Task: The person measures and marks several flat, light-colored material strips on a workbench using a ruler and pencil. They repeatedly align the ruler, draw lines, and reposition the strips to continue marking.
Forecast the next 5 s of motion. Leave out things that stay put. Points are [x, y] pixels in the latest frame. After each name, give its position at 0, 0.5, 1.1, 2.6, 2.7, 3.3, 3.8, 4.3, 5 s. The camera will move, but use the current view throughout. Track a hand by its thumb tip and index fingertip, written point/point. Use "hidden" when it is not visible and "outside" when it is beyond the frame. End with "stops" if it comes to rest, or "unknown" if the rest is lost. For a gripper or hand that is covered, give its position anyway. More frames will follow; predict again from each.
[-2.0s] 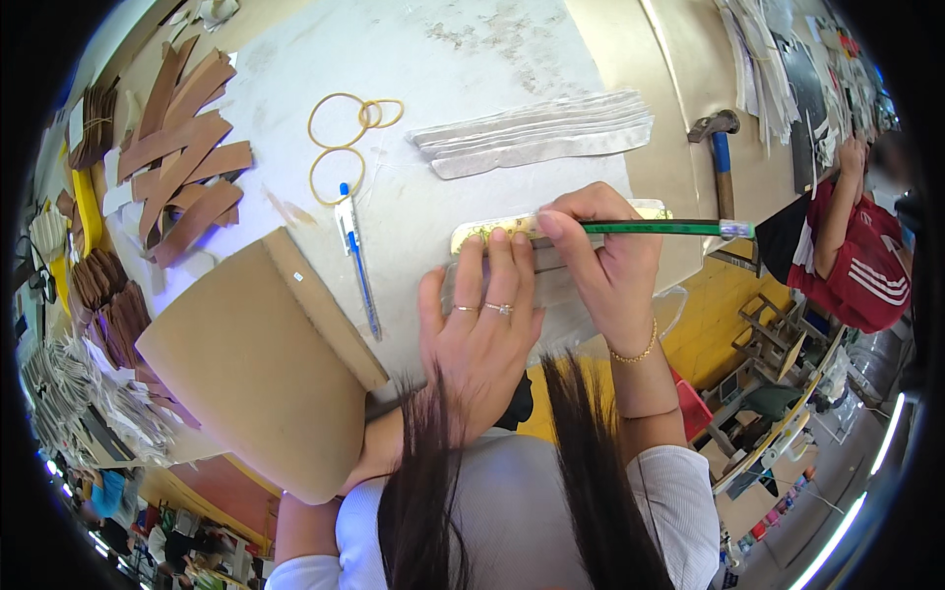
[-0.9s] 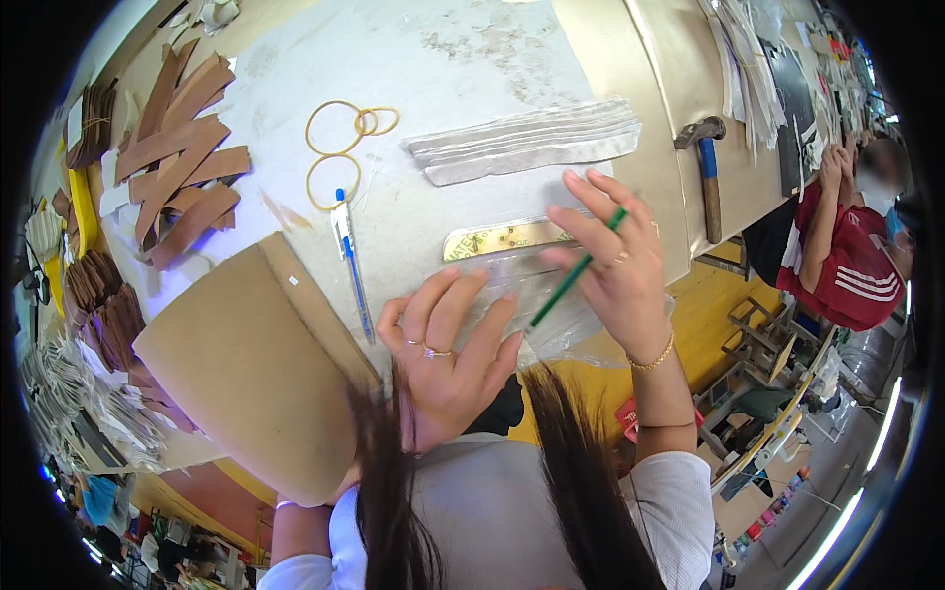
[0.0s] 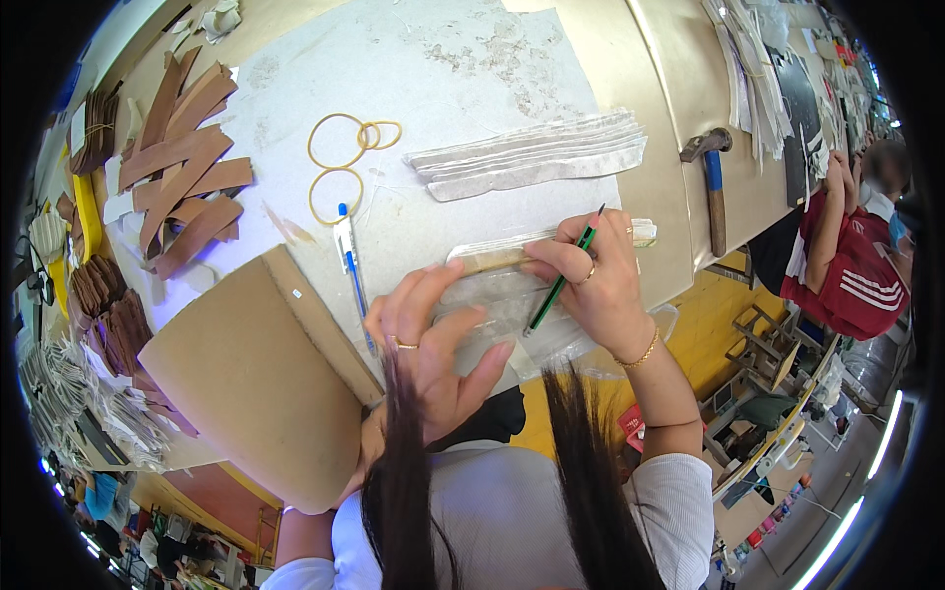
green pencil: [565, 274] [558, 277] [577, 354] [571, 264] [574, 265] [568, 264] [655, 284] [617, 264] [585, 277]
yellow patterned ruler template: [549, 248] [550, 264] [541, 330] [557, 247] [560, 247] [564, 248] [556, 239] stops
pale gray material strip: [524, 248] [523, 267] [535, 280] hidden hidden hidden hidden hidden hidden
left hand: [498, 346]/[478, 302] [517, 364]/[486, 294] [482, 377]/[453, 270] [568, 373]/[538, 305] [572, 375]/[541, 305] [558, 359]/[527, 294] [556, 352]/[529, 292] [550, 331]/[517, 261] [542, 346]/[519, 282]
right hand: [530, 267]/[531, 251] [541, 261]/[533, 255] [564, 337]/[552, 324] [532, 248]/[545, 235] [533, 248]/[546, 235] [539, 240]/[548, 224] [572, 258]/[580, 199] [518, 244]/[532, 244] [550, 259]/[550, 223]

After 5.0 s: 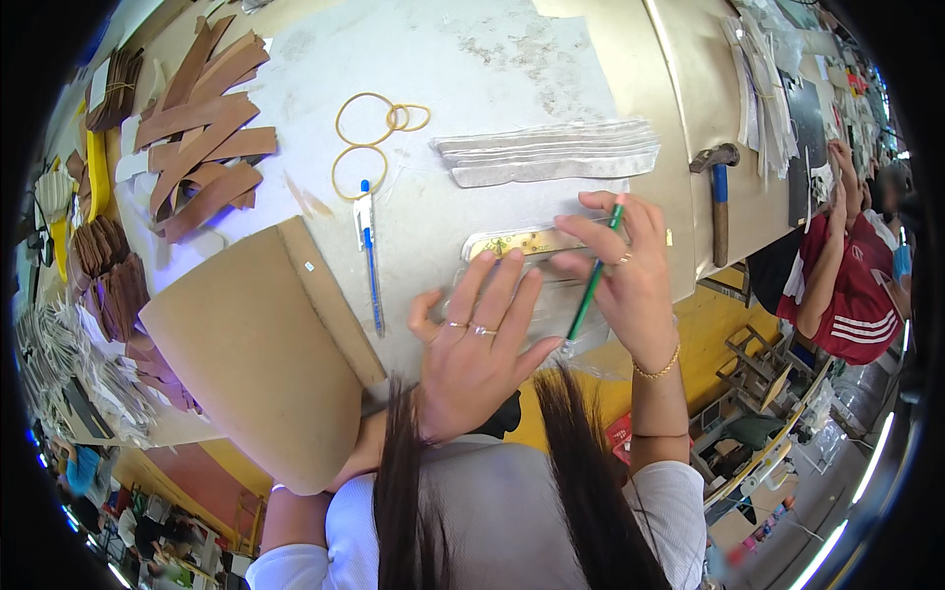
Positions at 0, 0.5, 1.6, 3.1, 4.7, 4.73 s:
green pencil: [595, 274] [581, 264] [587, 284] [590, 261] [612, 286] [615, 280]
yellow patterned ruler template: [565, 239] [559, 245] [576, 264] [576, 240] [568, 240] [568, 241]
pale gray material strip: [549, 227] [538, 237] [552, 252] hidden hidden hidden
left hand: [546, 341]/[530, 275] [518, 337]/[507, 278] [532, 342]/[518, 272] [545, 370]/[547, 308] [543, 341]/[536, 281] [543, 341]/[536, 281]
right hand: [561, 255]/[565, 219] [556, 254]/[559, 239] [577, 268]/[569, 255] [546, 248]/[552, 231] [535, 254]/[545, 251] [534, 254]/[544, 251]

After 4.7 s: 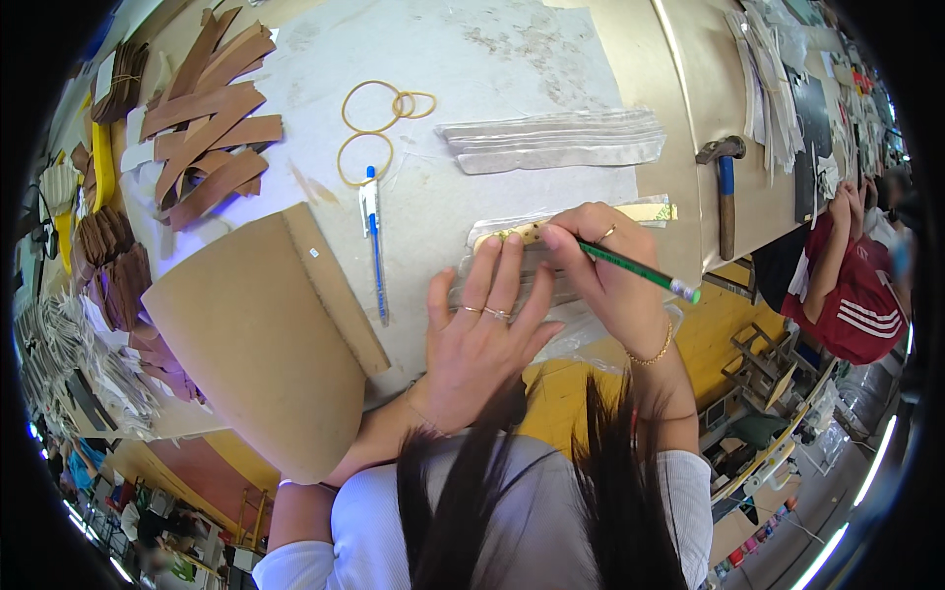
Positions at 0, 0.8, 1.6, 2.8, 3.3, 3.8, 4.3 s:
green pencil: [620, 261] [587, 242] [576, 251] [594, 249] [617, 252] [645, 256] [618, 243]
left hand: [548, 324]/[541, 262] [530, 306]/[519, 244] [537, 308]/[509, 224] [548, 352]/[554, 293] [558, 339]/[553, 270] [553, 326]/[548, 259] [551, 315]/[545, 255]
right hand: [539, 234]/[549, 231] [564, 233]/[563, 211] [564, 240]/[556, 229] [558, 219]/[558, 213] unknown

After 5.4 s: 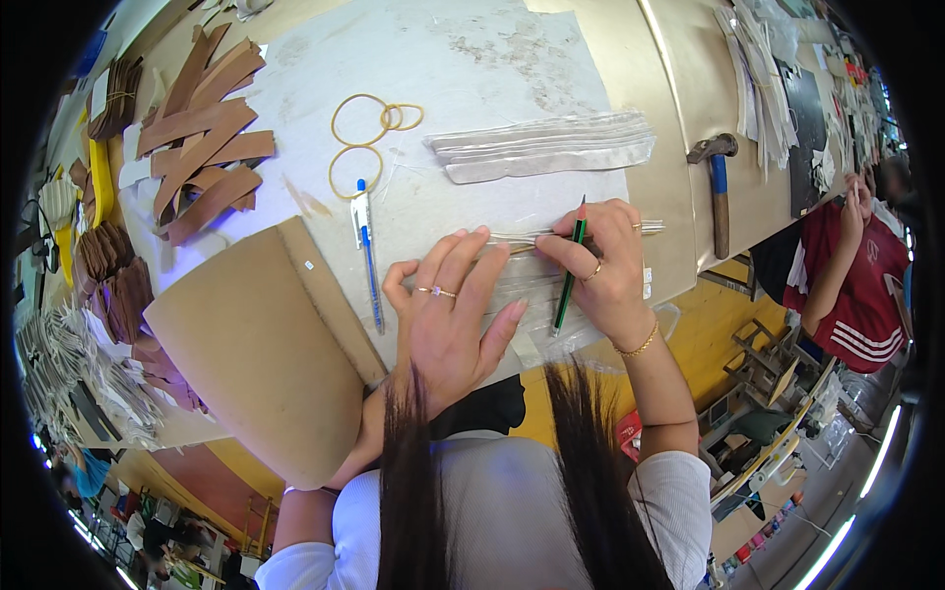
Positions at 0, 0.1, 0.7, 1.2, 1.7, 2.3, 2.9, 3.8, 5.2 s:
green pencil: [571, 267] [572, 267] [611, 325] [607, 309] [585, 252] [582, 251] [631, 236] [580, 256] [564, 255]
yellow patterned ruler template: [558, 242] [559, 243] [573, 305] [566, 294] [570, 232] [572, 231] [566, 226] [562, 227] [560, 241]
pale gray material strip: [532, 237] [530, 240] [550, 266] [550, 266] hidden hidden hidden hidden hidden
pale gray material strip: hidden hidden [562, 224] [562, 224] [562, 224] hidden hidden [525, 223] [529, 235]
left hand: [509, 301]/[496, 245] [511, 299]/[495, 240] [525, 312]/[491, 243] [465, 336]/[445, 249] [553, 352]/[546, 286] [550, 340]/[541, 272] [551, 326]/[536, 270] [512, 320]/[521, 277] [512, 283]/[511, 234]
right hand: [552, 254]/[542, 238] [554, 253]/[542, 239] [588, 309]/[579, 298] [573, 291]/[571, 281] [562, 227]/[559, 222] [560, 225]/[553, 212] [543, 221]/[544, 220] [545, 240]/[542, 215] [547, 243]/[544, 234]

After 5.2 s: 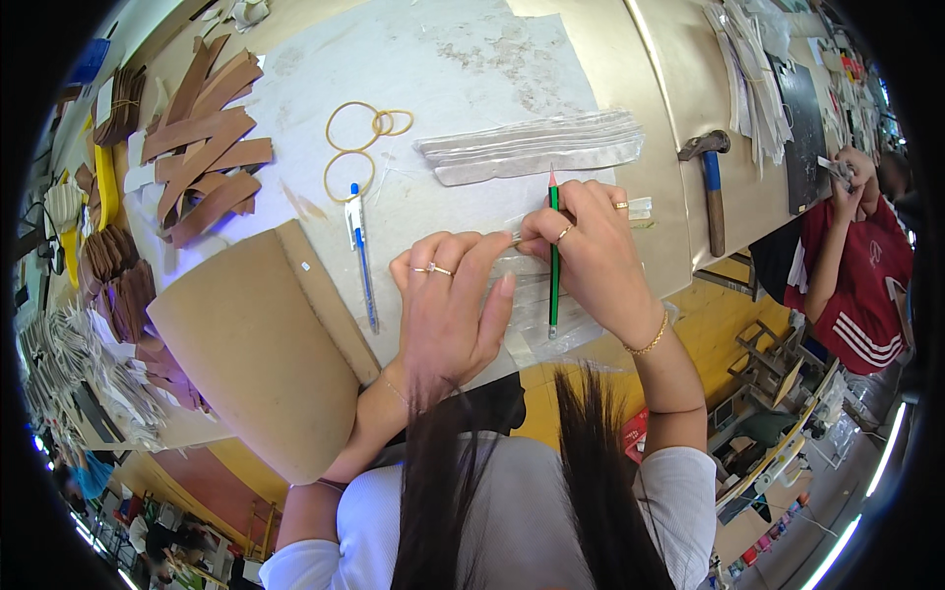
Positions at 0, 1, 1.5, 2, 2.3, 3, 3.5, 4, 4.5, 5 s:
green pencil: [555, 255] [559, 309] [580, 284] [568, 250] [568, 248] [563, 248] [585, 250] [575, 262] [609, 248] [599, 253]
yellow patterned ruler template: [549, 240] [560, 287] [570, 264] [562, 232] [561, 229] stops
pale gray material strip: [520, 236] [523, 264] hidden hidden hidden hidden hidden hidden hidden hidden
left hand: [503, 282]/[500, 235] [463, 307]/[448, 233] [448, 314]/[424, 241] [537, 346]/[534, 293] [543, 343]/[537, 284] [539, 334]/[531, 275] [531, 315]/[522, 273] [531, 317]/[521, 269] stops
right hand: [538, 243]/[534, 235] [536, 309]/[537, 285] [545, 278]/[550, 255] [535, 237]/[540, 220] [534, 235]/[538, 219] [534, 232]/[534, 215] [548, 235]/[540, 202] [547, 246]/[540, 218] [523, 219]/[536, 229] [523, 224]/[536, 226]

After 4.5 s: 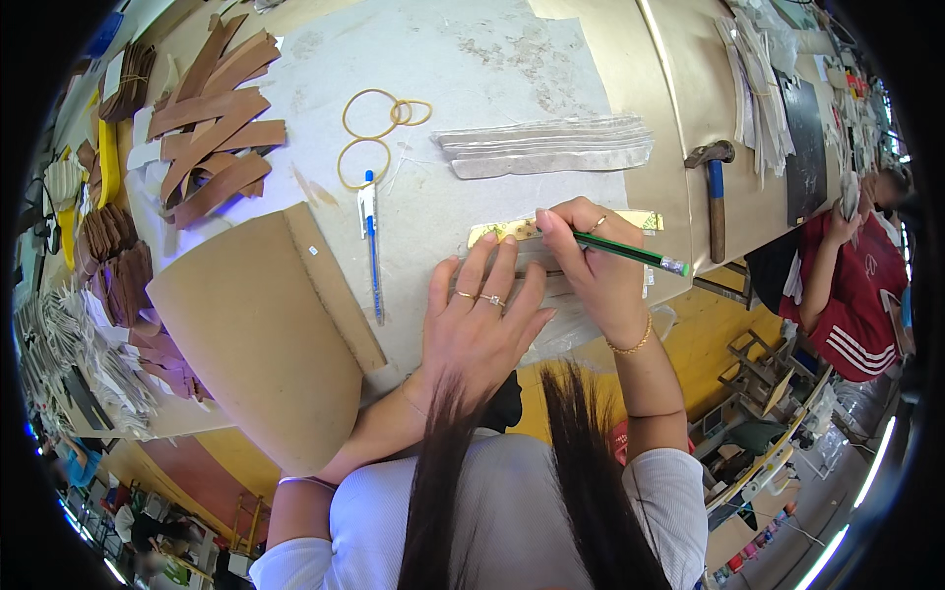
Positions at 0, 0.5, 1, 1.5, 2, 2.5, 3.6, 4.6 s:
green pencil: [617, 248] [607, 253] [577, 258] [581, 278] [578, 320] [590, 269] [636, 268] [580, 238]
yellow patterned ruler template: [565, 224] [566, 223] [562, 233] [563, 249] [542, 297] [576, 237] [564, 231] [563, 231]
pale gray material strip: hidden hidden [529, 229] [537, 247] [541, 261] hidden hidden hidden
left hand: [540, 312]/[533, 265] [541, 315]/[535, 264] [517, 313]/[518, 261] [512, 295]/[502, 232] [463, 321]/[439, 229] [527, 348]/[528, 281] [542, 318]/[527, 274] [543, 348]/[547, 291]
right hand: [535, 216]/[547, 227] [535, 221]/[547, 223] [549, 243]/[541, 222] [565, 263]/[551, 247] [560, 303]/[545, 288] [560, 239]/[557, 221] [565, 233]/[569, 207] [553, 234]/[558, 207]

